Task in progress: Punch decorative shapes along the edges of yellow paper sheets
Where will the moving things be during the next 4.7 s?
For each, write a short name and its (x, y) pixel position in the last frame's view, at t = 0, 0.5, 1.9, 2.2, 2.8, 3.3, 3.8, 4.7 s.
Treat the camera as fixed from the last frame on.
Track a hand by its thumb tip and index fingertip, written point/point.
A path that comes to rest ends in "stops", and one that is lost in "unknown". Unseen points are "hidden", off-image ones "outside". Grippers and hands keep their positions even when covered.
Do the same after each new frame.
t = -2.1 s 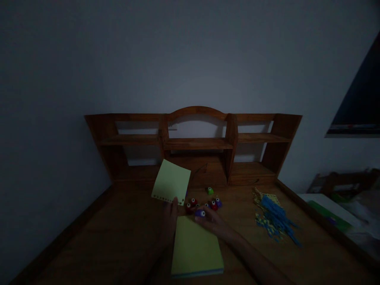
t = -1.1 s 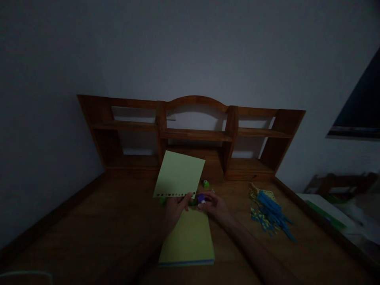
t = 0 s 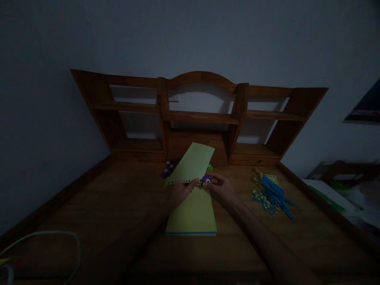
yellow paper sheet with punched edge: (192, 159) (193, 160) (197, 161) (193, 159) (196, 161) (199, 162) (198, 161) (190, 159)
purple craft punch: (207, 180) (206, 181) (203, 185) stops
right hand: (205, 185)/(205, 175) (206, 184)/(206, 179) (203, 186)/(201, 183) (201, 192)/(201, 186) (203, 189)/(202, 186) (202, 189)/(200, 185) (201, 190)/(201, 187) (201, 192)/(201, 185)

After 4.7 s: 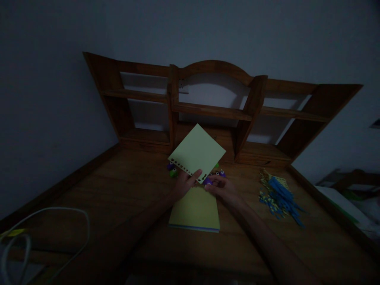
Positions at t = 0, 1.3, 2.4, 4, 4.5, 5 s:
yellow paper sheet with punched edge: (197, 153) (206, 159) (189, 147) (196, 156) (194, 155) (190, 148)
purple craft punch: (208, 182) hidden (210, 183) hidden (220, 181) (220, 184)
left hand: (200, 172)/(199, 175) (205, 179)/(203, 180) (196, 165)/(196, 173) (199, 170)/(199, 174) stops

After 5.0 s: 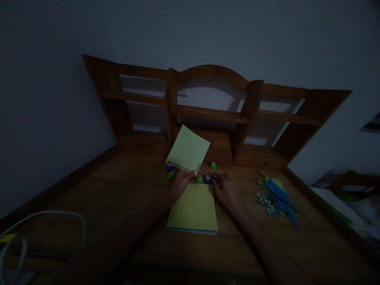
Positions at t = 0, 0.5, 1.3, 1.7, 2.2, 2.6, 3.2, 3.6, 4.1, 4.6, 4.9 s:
yellow paper sheet with punched edge: (188, 150) (185, 150) (188, 150) (197, 161) (192, 153) (189, 151) (201, 154) (202, 154) (203, 154) (205, 155) (205, 157)
green craft punch: (213, 166) (213, 166) (213, 166) (213, 166) (212, 164) (217, 171) (216, 178) (213, 179) stops
left hand: (196, 170)/(199, 170) (197, 171)/(200, 170) (197, 170)/(197, 172) (195, 170)/(199, 176) (192, 167)/(196, 174) (196, 170)/(197, 174) (201, 174)/(201, 183) stops
right hand: (215, 181)/(216, 179) (221, 175)/(221, 178) (224, 174)/(223, 178) (223, 170)/(221, 166) (215, 166)/(213, 162) (216, 174)/(218, 167) (213, 183)/(212, 177) (209, 187)/(210, 176) (210, 188)/(211, 178) stops

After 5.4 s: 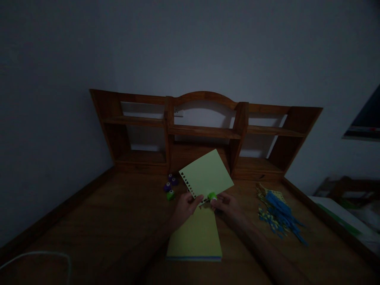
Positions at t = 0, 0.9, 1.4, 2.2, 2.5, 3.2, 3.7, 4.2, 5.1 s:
yellow paper sheet with punched edge: (206, 176) (207, 178) (208, 178) (203, 183) (205, 180) (189, 173) (188, 173) (189, 175) (181, 177)
green craft punch: (212, 197) (211, 199) (211, 200) (210, 202) (210, 202) (212, 200) (222, 198) stops
left hand: (202, 196)/(200, 203) (204, 199)/(204, 202) (204, 200)/(203, 205) (204, 199)/(204, 202) (204, 199)/(203, 198) (194, 189)/(194, 196) (194, 187)/(193, 196) (197, 189)/(197, 194) (199, 194)/(202, 192)
right hand: (212, 203)/(213, 200) (212, 201)/(212, 202) (213, 201)/(216, 207) (212, 202)/(212, 203) (211, 202)/(211, 202) (215, 195)/(210, 198) (221, 190)/(216, 197) stops

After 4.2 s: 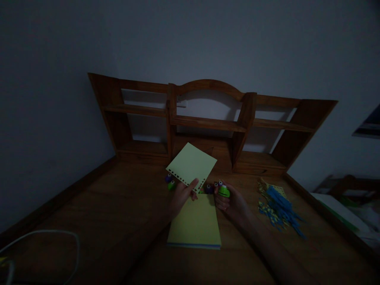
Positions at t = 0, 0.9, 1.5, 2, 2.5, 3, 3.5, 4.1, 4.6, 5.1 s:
yellow paper sheet with punched edge: (191, 166) (183, 168) (188, 170) (197, 171) (204, 168) (206, 164) (206, 167) (206, 165) (195, 159) (202, 160)
green craft punch: (224, 191) (224, 191) (223, 191) (214, 191) (217, 187) (218, 188) (221, 185) (221, 185) (212, 189) (211, 190)
left hand: (198, 180)/(198, 186) (201, 185)/(204, 184) (202, 185)/(204, 187) (207, 193)/(208, 192) (204, 187)/(204, 187) (194, 177)/(197, 183) (190, 176)/(192, 182) (201, 184)/(202, 193) (195, 179)/(194, 187) (198, 181)/(197, 188)
right hand: (223, 183)/(217, 191) (223, 183)/(218, 191) (223, 185)/(217, 185) (218, 188)/(213, 187) (220, 185)/(216, 184) (220, 185)/(217, 186) (224, 184)/(219, 182) (225, 184)/(219, 181) (214, 194)/(214, 188) (211, 200)/(213, 188)

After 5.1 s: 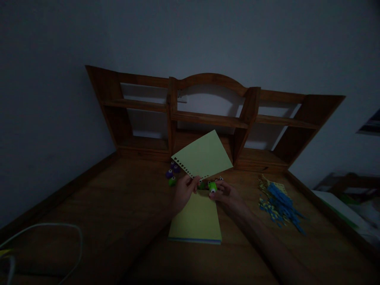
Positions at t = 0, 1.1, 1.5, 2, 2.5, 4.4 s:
yellow paper sheet with punched edge: (203, 157) (209, 160) (209, 161) (210, 161) (212, 165) (212, 170)
left hand: (199, 177)/(198, 184) (203, 181)/(201, 187) (203, 181)/(201, 186) (204, 181)/(201, 187) (205, 185)/(203, 190) (207, 186)/(206, 192)
right hand: (212, 196)/(214, 185) (213, 194)/(215, 186) (213, 194)/(216, 187) (213, 195)/(215, 187) (216, 188)/(217, 189) (216, 187)/(225, 196)

